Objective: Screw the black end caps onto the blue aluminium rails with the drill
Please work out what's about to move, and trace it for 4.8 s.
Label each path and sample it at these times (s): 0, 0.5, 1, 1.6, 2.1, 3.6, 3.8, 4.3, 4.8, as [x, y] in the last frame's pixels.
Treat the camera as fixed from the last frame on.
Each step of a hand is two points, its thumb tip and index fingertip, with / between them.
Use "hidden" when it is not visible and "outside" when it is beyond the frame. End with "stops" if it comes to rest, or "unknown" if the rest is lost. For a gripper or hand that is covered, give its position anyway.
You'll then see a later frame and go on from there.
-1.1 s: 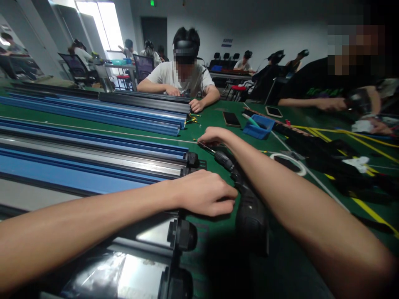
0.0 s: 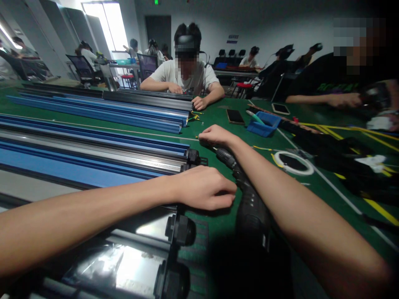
black cordless drill: [249, 202] [249, 202] [249, 202] [249, 202] [249, 202] [262, 193] [262, 194] [276, 195] [277, 190]
left hand: [233, 200]/[222, 203] [234, 200]/[221, 203] [225, 154]/[217, 157] [171, 136]/[165, 142] stops

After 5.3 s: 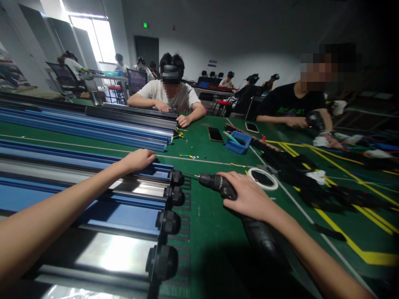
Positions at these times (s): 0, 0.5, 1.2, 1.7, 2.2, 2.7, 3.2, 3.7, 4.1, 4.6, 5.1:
left hand: [156, 156]/[152, 163] [157, 156]/[153, 163] [158, 156]/[153, 163] [172, 167]/[172, 169] [169, 168]/[177, 167] [167, 169]/[159, 172] stops
right hand: [227, 197]/[218, 176] [227, 195]/[215, 174] [223, 190]/[215, 169] [222, 192]/[229, 170] [227, 192]/[224, 171] stops

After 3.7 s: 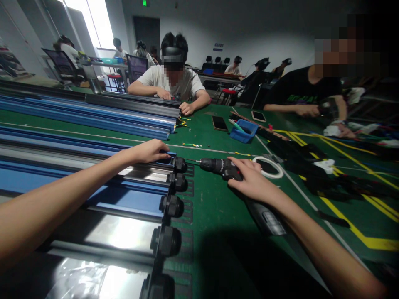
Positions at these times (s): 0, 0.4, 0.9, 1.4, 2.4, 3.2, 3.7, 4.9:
left hand: [170, 157]/[161, 159] [170, 157]/[161, 159] [170, 157]/[161, 159] [170, 157]/[160, 158] [170, 157]/[161, 159] [171, 158]/[163, 159] [172, 157]/[164, 159] [163, 161]/[173, 157]

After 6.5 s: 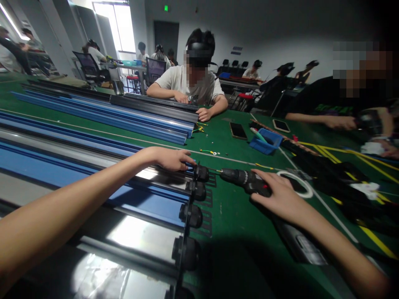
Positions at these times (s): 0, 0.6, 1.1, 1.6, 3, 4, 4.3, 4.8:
left hand: [187, 168]/[196, 166] [185, 162]/[188, 162] [187, 162]/[186, 163] [187, 161]/[186, 164] [191, 163]/[185, 165] [193, 159]/[182, 163] stops

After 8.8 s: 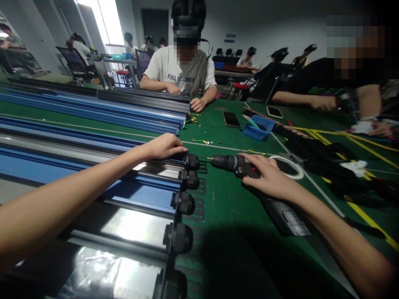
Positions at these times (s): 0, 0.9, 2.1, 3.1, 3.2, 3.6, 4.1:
left hand: [188, 151]/[174, 154] [188, 151]/[175, 155] [178, 154]/[172, 154] stops

